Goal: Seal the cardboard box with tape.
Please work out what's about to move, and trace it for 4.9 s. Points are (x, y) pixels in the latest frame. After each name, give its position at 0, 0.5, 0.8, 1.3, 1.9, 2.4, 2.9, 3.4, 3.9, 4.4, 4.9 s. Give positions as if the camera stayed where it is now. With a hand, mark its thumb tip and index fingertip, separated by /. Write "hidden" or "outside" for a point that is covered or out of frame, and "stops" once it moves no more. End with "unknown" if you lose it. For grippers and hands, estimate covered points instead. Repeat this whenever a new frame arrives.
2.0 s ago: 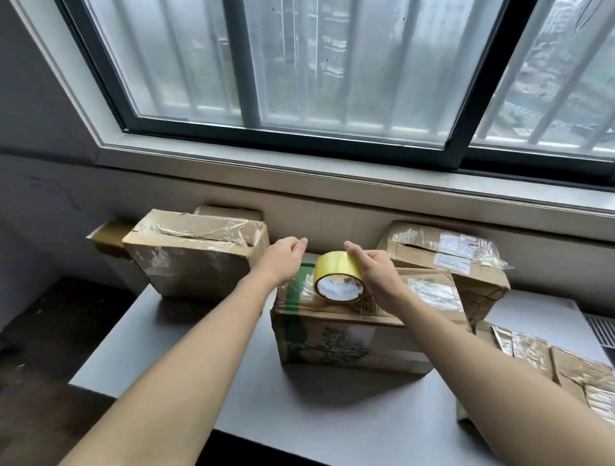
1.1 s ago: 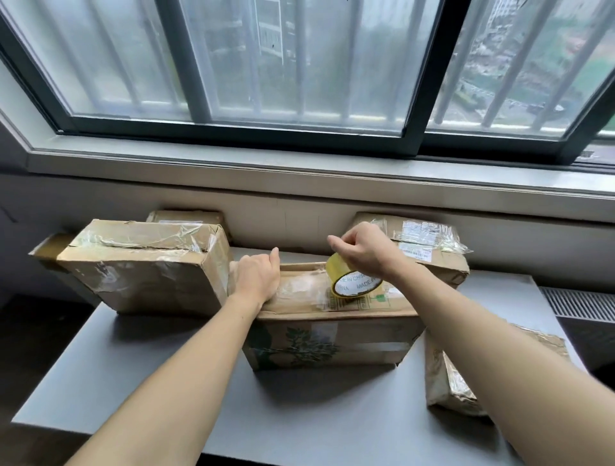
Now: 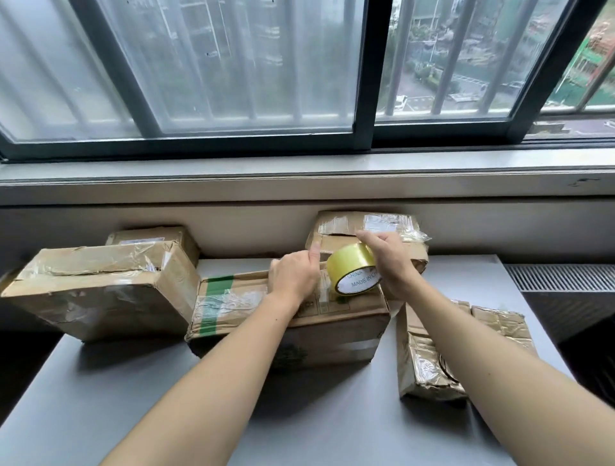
yellowish tape roll: (354, 270) (399, 269) (393, 283) (386, 290) (377, 297) (367, 314) (368, 310) (379, 295) (307, 218) (200, 244) (222, 244)
cardboard box with green tree print: (290, 319) (289, 314) (289, 314) (282, 318) (286, 318) (294, 314) (289, 326) (298, 330) (270, 308) (228, 319) (222, 317)
left hand: (312, 246)/(309, 259) (316, 247)/(309, 259) (318, 249)/(309, 273) (326, 254)/(309, 278) (354, 247)/(337, 268) (352, 246)/(339, 268) (381, 327)/(360, 270) (365, 320)/(352, 257) (251, 277)/(245, 206) (178, 218)/(182, 240) (158, 225)/(169, 241)
right hand: (353, 231)/(371, 250) (384, 233)/(411, 245) (388, 259)/(409, 276) (363, 264)/(367, 280) (377, 265)/(396, 286) (367, 279)/(367, 287) (364, 274)/(364, 291) (371, 258)/(389, 281) (301, 174)/(298, 194) (184, 197)/(209, 235) (190, 200)/(221, 224)

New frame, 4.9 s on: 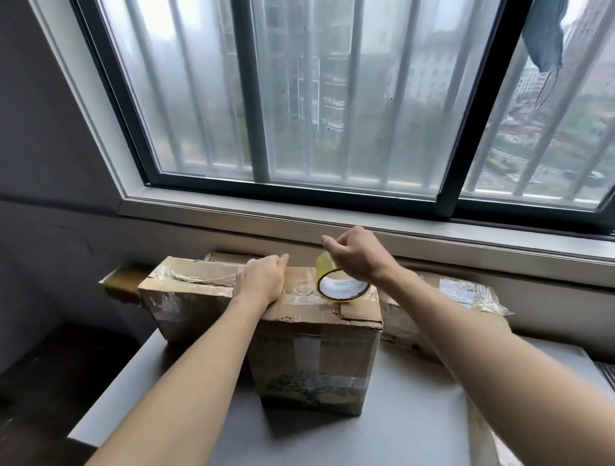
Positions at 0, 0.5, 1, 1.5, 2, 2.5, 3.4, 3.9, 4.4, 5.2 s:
yellowish tape roll: (342, 277) (358, 276) (388, 280) (388, 278) (404, 273) (406, 299) (396, 318) (398, 316) stops
cardboard box with green tree print: (314, 344) (321, 343) (317, 339) (321, 335) (322, 334) (325, 334) (329, 333) (337, 340) stops
black-handled scissors: (524, 434) (524, 434) (524, 434) (524, 434) (524, 434) (524, 434) (524, 434) (524, 434) (524, 434) (490, 362)
left hand: (279, 253)/(278, 267) (325, 248)/(314, 260) (325, 255)/(309, 276) (357, 251)/(349, 271) (355, 258)/(345, 279) (364, 259)/(349, 279) (405, 292)/(382, 291) (452, 302)/(431, 301) (523, 360)/(507, 357) (513, 338)/(490, 356)
right hand: (322, 238)/(347, 261) (345, 243)/(360, 265) (371, 243)/(396, 260) (389, 239)/(382, 262) (401, 235)/(416, 253) (406, 259)/(431, 287) (401, 280)/(421, 307) (461, 303)/(460, 318) (566, 376)/(560, 385) (492, 353)/(499, 355)

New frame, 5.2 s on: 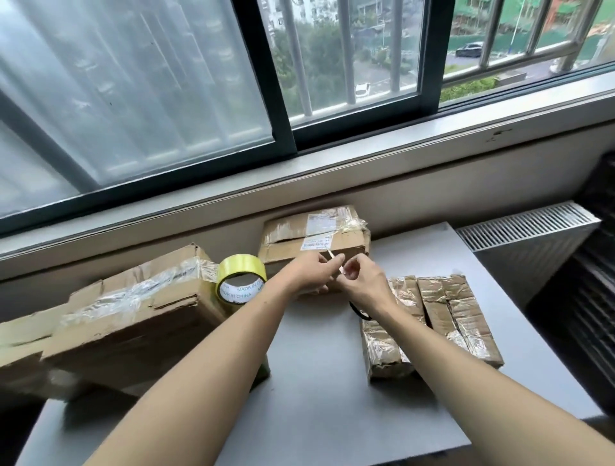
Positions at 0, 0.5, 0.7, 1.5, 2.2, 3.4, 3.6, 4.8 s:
yellowish tape roll: (241, 280) (241, 280) (241, 280) (246, 250) (251, 243) (264, 236) (258, 224) (370, 269)
black-handled scissors: (347, 282) (231, 241) (224, 259) (223, 304) (215, 307) (215, 303) (215, 297) (404, 288)
left hand: (344, 257)/(333, 280) (222, 213)/(225, 226) (226, 219)/(222, 238) (236, 228)/(235, 239) (235, 222)/(234, 234) (238, 224)/(239, 236) (230, 218)/(233, 227) (352, 280)/(359, 273)
right hand: (338, 276)/(346, 274) (243, 261)/(243, 247) (230, 274)/(225, 262) (210, 303)/(218, 318) (204, 301)/(210, 319) (193, 303)/(210, 318) (192, 296)/(208, 312) (411, 308)/(408, 298)

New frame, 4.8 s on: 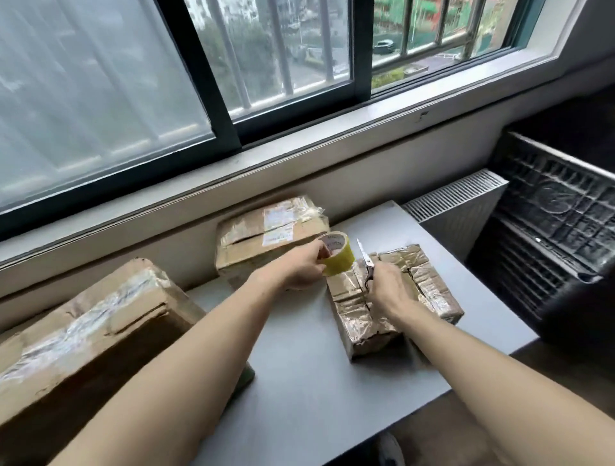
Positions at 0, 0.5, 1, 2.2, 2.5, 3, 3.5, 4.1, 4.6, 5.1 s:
yellowish tape roll: (335, 253) (351, 274) stops
cardboard box with green tree print: (101, 365) (101, 365) (101, 365) (122, 386) (125, 386) (136, 378) (138, 378) (164, 353) (164, 328) (118, 285)
black-handled scissors: (369, 265) (371, 259) (377, 286) stops
left hand: (322, 265)/(327, 258) (355, 279)/(352, 280) (220, 228)/(212, 236) (32, 351)/outside outside (31, 357)/outside (59, 346)/outside (14, 340)/(26, 366) (52, 307)/(54, 291) outside
right hand: (380, 281)/(375, 273) (376, 259)/(375, 264) (231, 241)/(232, 253) (115, 299)/(160, 278) (136, 280)/(166, 287) (136, 292)/(172, 290) (102, 321)/(157, 310) (210, 257)/(226, 276) (191, 230)/(207, 269) (94, 199)/(148, 189)

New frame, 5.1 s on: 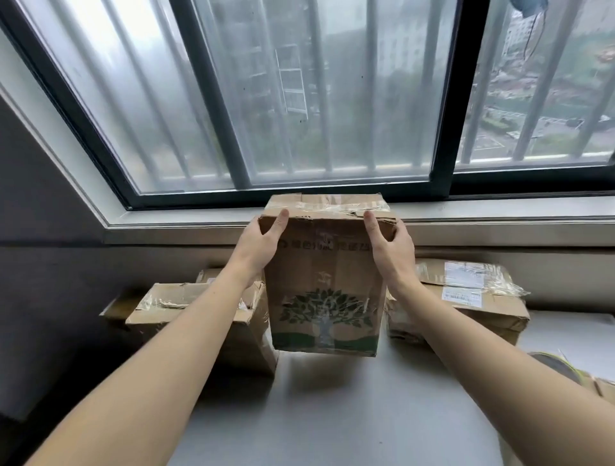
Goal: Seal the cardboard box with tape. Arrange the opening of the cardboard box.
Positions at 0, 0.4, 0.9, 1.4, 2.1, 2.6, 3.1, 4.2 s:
cardboard box with green tree print: (325, 277) (313, 256) (295, 266) (296, 265) (286, 259) stops
cardboard box with white shipping labels: (459, 300) (459, 300) (459, 300) (459, 300) (459, 300) (450, 296) (437, 293) (380, 385)
left hand: (289, 204)/(281, 218) (270, 225)/(269, 222) (246, 233)/(241, 224) (276, 219)/(280, 208) (409, 265)/(413, 259) (419, 290)/(373, 282) (420, 301)/(385, 306) (399, 354)/(393, 321)
right hand: (367, 210)/(386, 212) (339, 221)/(364, 212) (316, 228)/(328, 222) (330, 228)/(346, 223) (452, 270)/(449, 270) (485, 294)/(496, 278) (476, 284)/(481, 272) (404, 325)/(402, 311)

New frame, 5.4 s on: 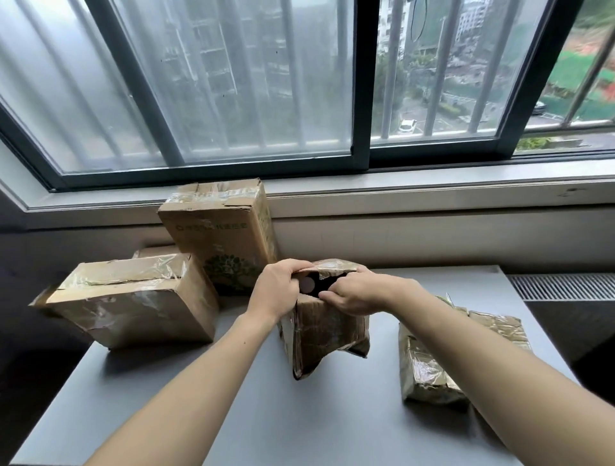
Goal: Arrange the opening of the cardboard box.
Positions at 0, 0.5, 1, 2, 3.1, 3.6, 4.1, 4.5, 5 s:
cardboard box with white shipping labels: (324, 319) (327, 324) (328, 326) (322, 313) (333, 314) (334, 306) (336, 306) (333, 303) (338, 311)
left hand: (291, 281)/(311, 267) (308, 275)/(324, 266) (307, 278)/(324, 269) (293, 271)/(300, 272) (347, 329)/(337, 331) (347, 313)/(341, 315) (349, 318)/(345, 322) (322, 330)/(340, 308) (315, 279)/(323, 275)
right hand: (321, 290)/(338, 307) (320, 318)/(335, 309) (298, 310)/(303, 300) (314, 264)/(318, 282) (365, 332)/(369, 325) (351, 361)/(352, 332) (328, 348)/(340, 313) (322, 339)/(323, 314) (316, 310)/(322, 300)

